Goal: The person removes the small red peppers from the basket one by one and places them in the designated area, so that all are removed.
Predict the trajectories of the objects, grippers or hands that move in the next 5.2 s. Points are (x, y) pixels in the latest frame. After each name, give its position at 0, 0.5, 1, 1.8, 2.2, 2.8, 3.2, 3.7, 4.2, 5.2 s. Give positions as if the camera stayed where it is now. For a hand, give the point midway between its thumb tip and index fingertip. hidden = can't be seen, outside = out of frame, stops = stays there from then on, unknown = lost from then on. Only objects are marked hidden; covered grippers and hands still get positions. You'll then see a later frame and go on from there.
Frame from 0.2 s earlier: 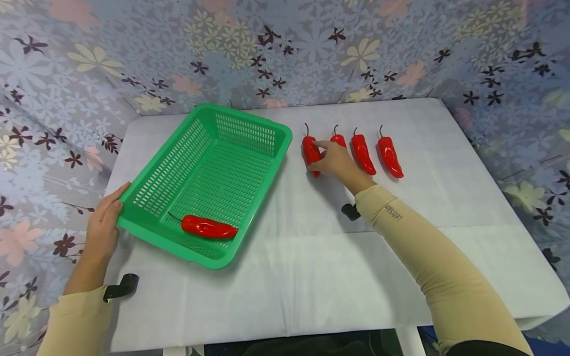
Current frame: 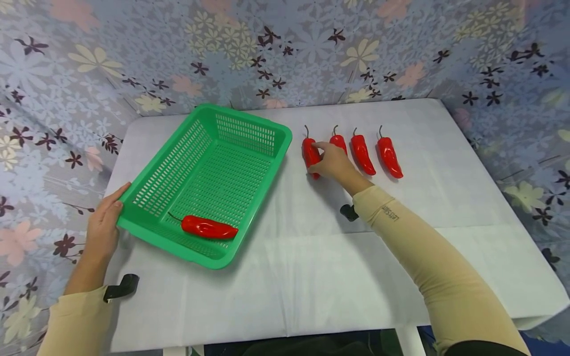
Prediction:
right hand: (319, 158) (320, 138) (315, 114) (254, 130) (224, 156) (202, 188) (198, 206) (199, 222) (201, 226) (203, 227)

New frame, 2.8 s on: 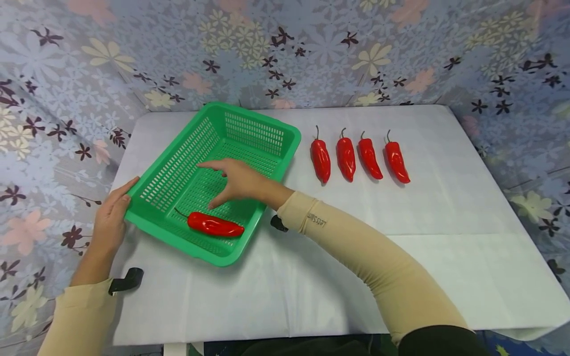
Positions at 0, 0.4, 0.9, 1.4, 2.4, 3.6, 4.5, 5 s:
red pepper: (215, 224) (215, 224) (215, 224) (214, 226) (214, 225) (225, 167) (310, 138) (366, 135)
right hand: (211, 186) (205, 204) (206, 220) (208, 224) (211, 224) (223, 159) (311, 127) (367, 121)

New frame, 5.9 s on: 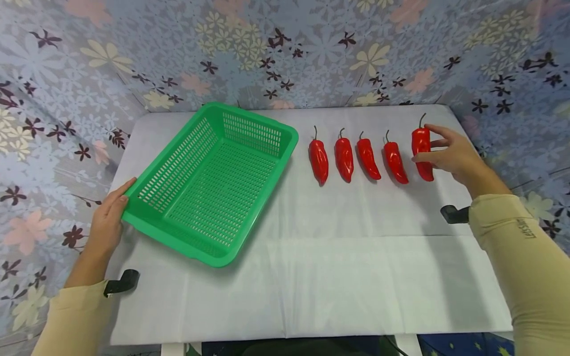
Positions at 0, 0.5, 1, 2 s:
red pepper: (422, 153) (419, 165) stops
right hand: (424, 140) (422, 154) (422, 157) (431, 136)

